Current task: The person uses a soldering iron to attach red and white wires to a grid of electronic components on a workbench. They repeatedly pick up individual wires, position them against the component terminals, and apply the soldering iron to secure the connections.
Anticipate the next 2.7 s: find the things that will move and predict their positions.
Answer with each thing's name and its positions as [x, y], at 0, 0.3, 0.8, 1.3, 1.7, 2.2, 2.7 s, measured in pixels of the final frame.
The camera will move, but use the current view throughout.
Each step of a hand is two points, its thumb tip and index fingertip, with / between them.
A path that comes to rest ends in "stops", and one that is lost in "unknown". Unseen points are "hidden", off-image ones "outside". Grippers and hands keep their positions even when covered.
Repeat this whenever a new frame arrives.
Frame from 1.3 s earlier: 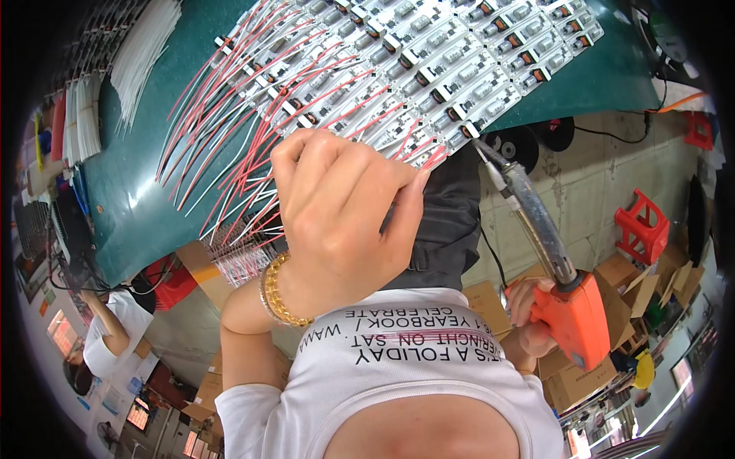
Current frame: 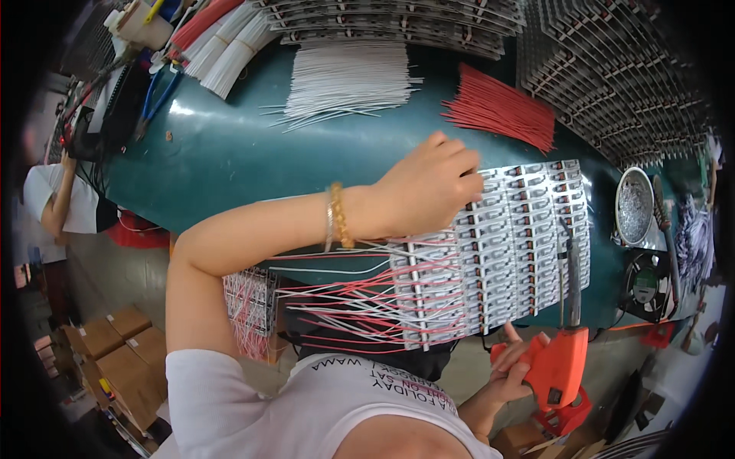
orange soldering iron gun: [565, 339] [555, 346] [594, 354] [581, 358] [578, 355] [617, 362] [615, 345]
grid panel of electronic components: [494, 252] [474, 255] stops
small bunch of red wires: hidden hidden hidden [465, 106] [448, 78] [430, 157] [420, 176]
left hand: [468, 200]/[465, 193] [473, 153]/[471, 141] [523, 121]/[517, 118] [507, 126]/[493, 116] [456, 136]/[456, 134] [473, 161]/[460, 162] [473, 185]/[463, 178]
right hand: [520, 366]/[541, 328] [510, 372]/[534, 335] [556, 377]/[579, 348] [544, 378]/[566, 346] [538, 378]/[558, 343] [579, 375]/[602, 349] [580, 384]/[591, 334]

